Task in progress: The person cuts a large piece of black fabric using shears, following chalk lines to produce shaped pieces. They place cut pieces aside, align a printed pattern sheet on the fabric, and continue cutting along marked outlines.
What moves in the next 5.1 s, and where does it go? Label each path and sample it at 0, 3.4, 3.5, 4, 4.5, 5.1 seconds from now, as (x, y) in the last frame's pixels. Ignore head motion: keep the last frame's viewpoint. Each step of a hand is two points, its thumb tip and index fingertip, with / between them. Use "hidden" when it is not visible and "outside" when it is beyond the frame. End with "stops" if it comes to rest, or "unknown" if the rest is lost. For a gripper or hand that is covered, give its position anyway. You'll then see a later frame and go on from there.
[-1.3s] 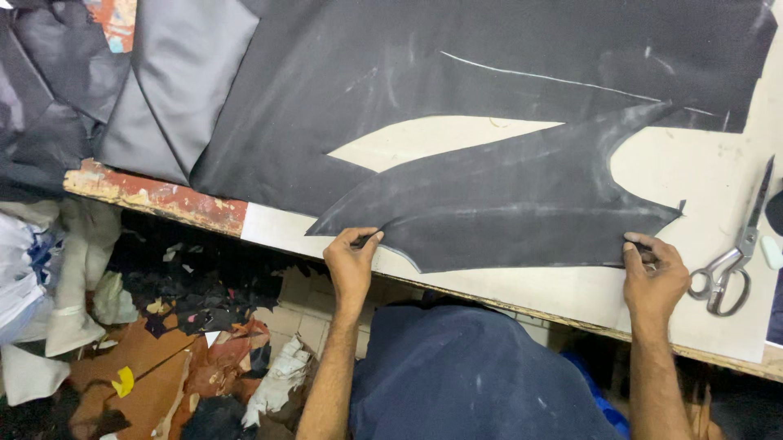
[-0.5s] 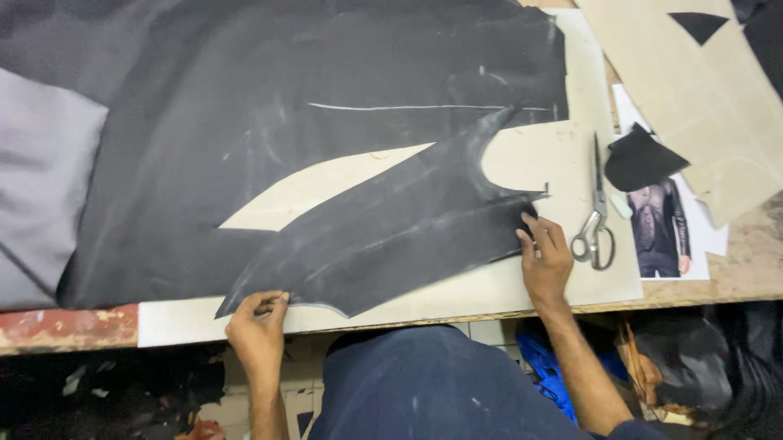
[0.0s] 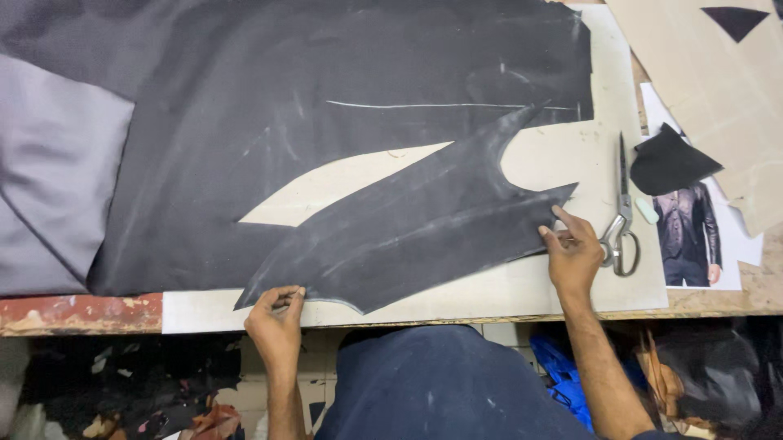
long black cut fabric panel: (406, 230) (449, 254) stops
short black cut fabric panel: hidden outside outside (681, 348) (603, 284) (580, 279)
left hand: (300, 291)/(294, 288) outside outside (656, 344)/(630, 326) (566, 296)/(526, 284) (533, 320)/(496, 297)
right hand: (540, 231)/(554, 208) outside outside (755, 359)/(736, 244) (685, 318)/(647, 269) (654, 293)/(651, 254)

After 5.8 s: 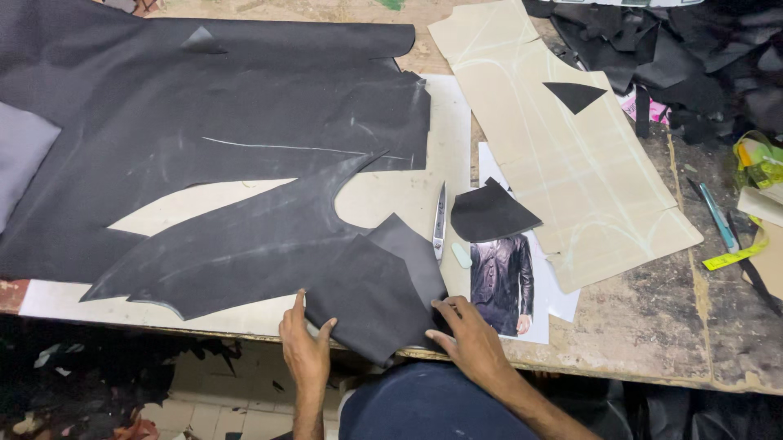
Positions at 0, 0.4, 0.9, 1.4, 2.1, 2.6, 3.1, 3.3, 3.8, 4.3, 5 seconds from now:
short black cut fabric panel: (373, 291) (375, 291) (364, 299) (368, 298) (381, 286) (385, 287) (392, 285) stops
left hand: (337, 322)/(299, 291) (330, 318)/(293, 295) (338, 356)/(313, 335) (350, 350)/(327, 329) (357, 328)/(332, 307) (360, 331)/(341, 304) (372, 331)/(357, 300) (374, 332)/(359, 301) stops
right hand: (430, 334)/(436, 303) (431, 337)/(438, 302) (422, 338)/(433, 311) (424, 318)/(418, 296) (440, 319)/(447, 285) (440, 325)/(450, 296) (440, 316)/(451, 295) (439, 313)/(450, 296) (433, 316)/(447, 298) stops

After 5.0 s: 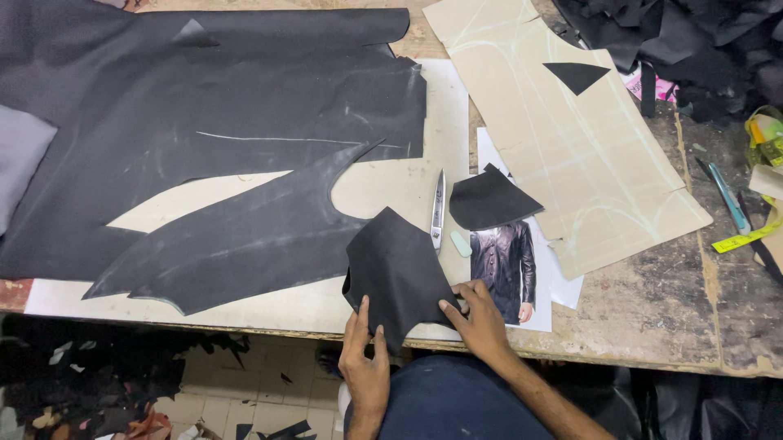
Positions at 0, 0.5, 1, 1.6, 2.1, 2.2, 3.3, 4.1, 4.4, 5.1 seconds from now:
short black cut fabric panel: (396, 275) (396, 275) (386, 291) (213, 325) (36, 302) (50, 293) (8, 311) (17, 292) (66, 296) (70, 285)
left hand: (381, 331)/(365, 301) (380, 330)/(361, 299) (366, 338)/(336, 306) (207, 378)/(159, 363) (62, 333)/(1, 336) (75, 328)/(26, 330) (22, 331)/outside outside (52, 329)/(19, 328) (61, 318)/(20, 319)
right hand: (440, 306)/(451, 292) (445, 307)/(453, 294) (452, 303)/(455, 290) (279, 309)/(269, 292) (99, 266)/(77, 248) (111, 265)/(87, 243) (94, 314)/(41, 293) (50, 266)/(48, 260) (119, 267)/(102, 246) (136, 261)/(131, 261)

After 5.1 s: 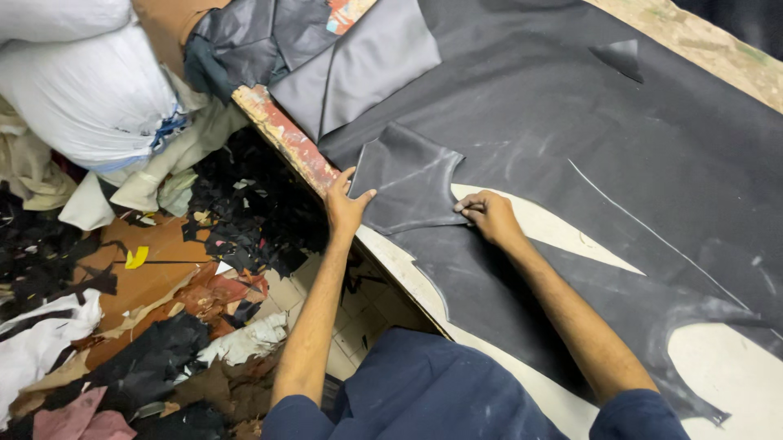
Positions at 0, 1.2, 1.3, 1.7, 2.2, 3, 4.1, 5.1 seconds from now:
short black cut fabric panel: (406, 181) (408, 173) (408, 174) (414, 172) (408, 174) (409, 175) (423, 180) (426, 185)
left hand: (375, 193)/(355, 169) (373, 187)/(363, 170) (373, 187)/(364, 170) (376, 184)/(368, 166) (373, 184)/(367, 166) (369, 187)/(368, 163) (452, 188)/(455, 143) (456, 189)/(466, 147)
right hand: (463, 211)/(459, 207) (476, 225)/(470, 213) (475, 233)/(469, 212) (422, 266)/(449, 227) (414, 257)/(441, 215) (408, 262)/(428, 217) (397, 269)/(415, 218) (598, 428)/(670, 439)

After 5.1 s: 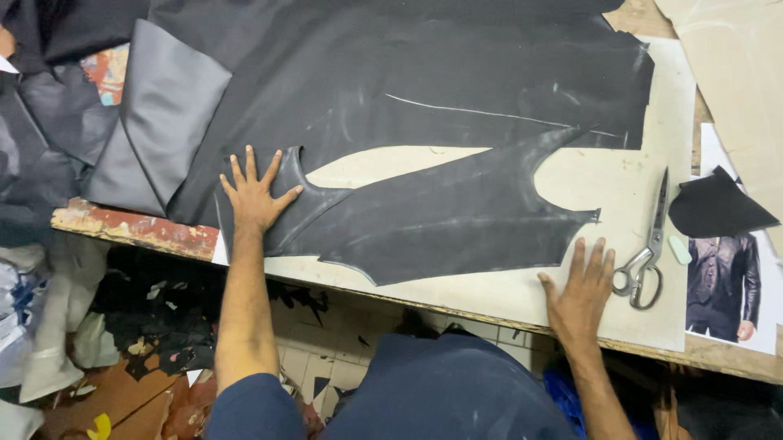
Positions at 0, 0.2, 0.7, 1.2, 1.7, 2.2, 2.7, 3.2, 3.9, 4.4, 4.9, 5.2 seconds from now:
short black cut fabric panel: (269, 210) (291, 205) (291, 205) (291, 205) (291, 205) (291, 205) (291, 205) (291, 205) (291, 205) (291, 205) (303, 213) (302, 208)
left hand: (302, 190)/(278, 150) (303, 190)/(278, 151) (302, 185)/(279, 149) (305, 183)/(283, 146) (307, 185)/(284, 147) (310, 183)/(288, 149) (313, 182)/(291, 149) (313, 183)/(291, 148) (311, 189)/(287, 155) (288, 176)/(266, 153) (285, 175)/(274, 153) (286, 170)/(273, 150)
right hand: (535, 272)/(578, 238) (562, 276)/(604, 250) (572, 269)/(598, 250) (576, 263)/(598, 244) (582, 260)/(605, 240) (593, 254)/(611, 238) (601, 250)/(615, 236) (602, 246)/(612, 235) (592, 249)/(605, 239) (591, 236)/(605, 222) (601, 229)/(623, 211) (614, 230)/(631, 213)

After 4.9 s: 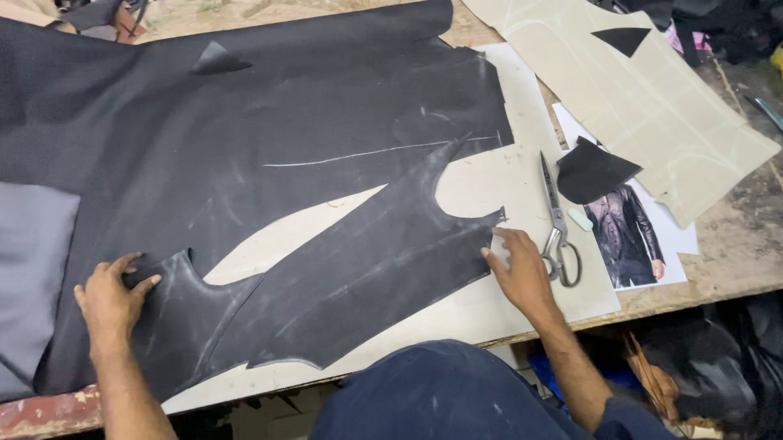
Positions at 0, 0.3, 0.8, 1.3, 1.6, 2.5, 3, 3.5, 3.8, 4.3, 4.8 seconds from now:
long black cut fabric panel: (369, 271) (369, 271) (369, 271) (369, 271) (332, 328) (333, 339) hidden hidden hidden hidden hidden
short black cut fabric panel: (184, 324) (181, 317) (202, 300) (352, 289) (391, 266) (406, 272) (504, 258) (617, 242) (693, 231) (693, 231) hidden
large black fabric sheet: (239, 161) (239, 161) (239, 161) (239, 161) (239, 161) (239, 161) (239, 161) (219, 189) (213, 192) (226, 186) (233, 182)
left hand: (156, 282)/(135, 262) (157, 275)/(134, 258) (164, 277)/(153, 271) (240, 284)/(237, 267) (357, 250)/(346, 234) (347, 263)/(325, 238) (65, 387)/(26, 416) (26, 399)/(30, 405) (46, 407)/(38, 393) (84, 437)/(26, 404) (18, 369)/outside
right hand: (483, 252)/(495, 231) (493, 250)/(501, 231) (485, 253)/(492, 229) (466, 257)/(468, 223) (450, 265)/(464, 226) (440, 256)/(438, 247) (632, 205)/(645, 202) unknown

